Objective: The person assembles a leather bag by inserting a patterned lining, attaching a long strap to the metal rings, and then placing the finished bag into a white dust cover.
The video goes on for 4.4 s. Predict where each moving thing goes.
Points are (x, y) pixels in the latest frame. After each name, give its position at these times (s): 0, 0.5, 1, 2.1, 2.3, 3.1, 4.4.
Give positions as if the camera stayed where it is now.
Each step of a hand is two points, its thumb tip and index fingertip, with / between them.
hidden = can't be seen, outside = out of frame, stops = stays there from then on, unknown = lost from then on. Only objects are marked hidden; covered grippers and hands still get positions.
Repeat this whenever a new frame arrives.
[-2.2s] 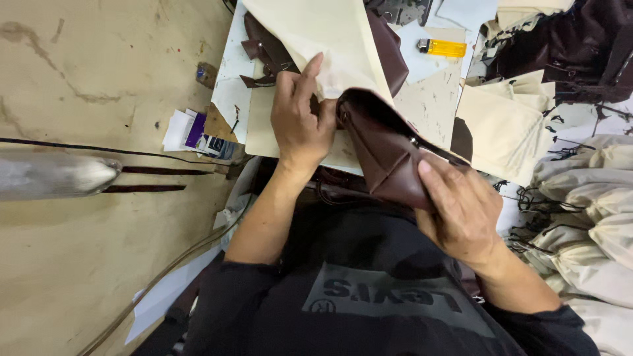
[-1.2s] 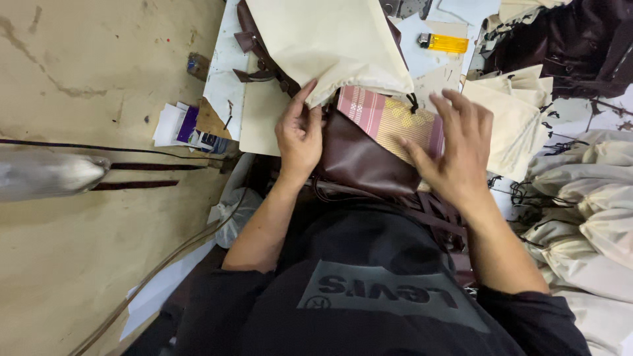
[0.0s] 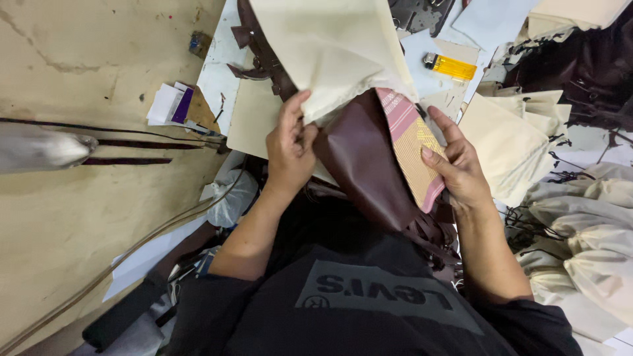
brown leather bag with patterned flap: (378, 158) (379, 156) (377, 155) (374, 192) (375, 198) (376, 209) (378, 207)
cream drawstring dust cover: (331, 51) (323, 55) (322, 56) (326, 73) (320, 84) (336, 88) (344, 87)
left hand: (306, 127)/(302, 93) (307, 143)/(299, 123) (320, 136)/(313, 127) (314, 161)/(309, 155) (317, 179)/(313, 169) (317, 198)/(319, 197) (290, 58)/(270, 64)
right hand: (423, 152)/(437, 145) (425, 145)/(427, 122) (416, 149)/(425, 122) (418, 155)/(430, 129) (417, 156)/(415, 141) (422, 167)/(421, 165) (421, 173)/(420, 166)

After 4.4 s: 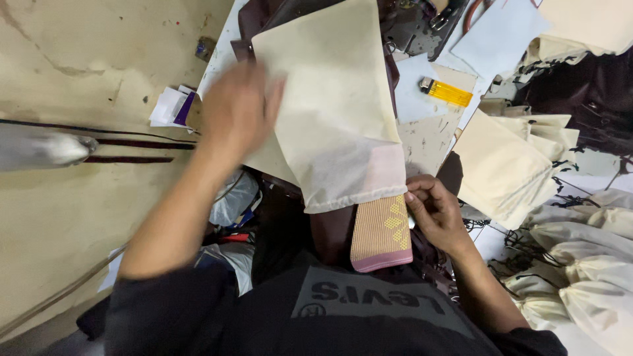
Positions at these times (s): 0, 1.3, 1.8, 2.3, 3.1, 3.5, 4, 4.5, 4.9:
brown leather bag with patterned flap: (362, 227) (371, 154) (388, 103) hidden hidden hidden hidden hidden hidden
cream drawstring dust cover: (336, 107) (286, 204) (351, 159) (370, 220) (372, 215) (354, 252) (545, 302) hidden hidden
left hand: (281, 78)/(262, 82) (190, 174)/(198, 215) (155, 189)/(150, 245) (127, 205)/(137, 252) (358, 216)/(337, 214) (388, 285)/(415, 282) (341, 170)/(351, 131) (339, 161)/(340, 122) (331, 161)/(329, 126)
right hand: (408, 197)/(407, 190) (501, 129)/(550, 156) outside/(615, 208) (604, 155)/(614, 153) (628, 165)/(621, 167) (383, 309)/(388, 215) (541, 328)/(563, 319) unknown

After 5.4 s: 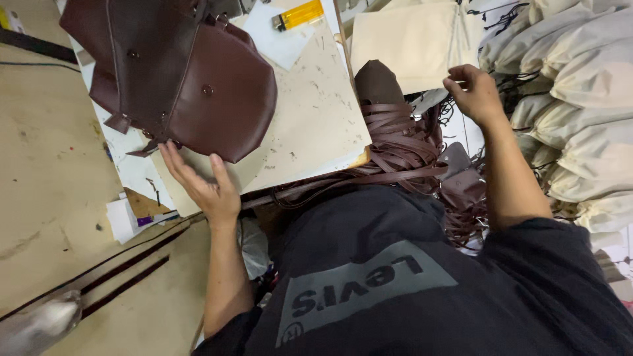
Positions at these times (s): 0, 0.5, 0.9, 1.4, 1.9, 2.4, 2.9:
brown leather bag with open flap and snap: (193, 84) (193, 84) (188, 118) (181, 145) (200, 143) (226, 133) (210, 138)
left hand: (215, 156)/(170, 145) (171, 167)/(138, 168) (148, 173)/(125, 168) (106, 207)/(103, 193) (115, 203)/(111, 188) (129, 186)/(138, 163) (112, 185)/(128, 174)
right hand: (445, 83)/(449, 72) (373, 38)/(372, 35) (182, 121)/(152, 70) (194, 132)/(194, 99) (220, 151)/(221, 102) (226, 134)/(232, 106) (216, 253)/(190, 237)

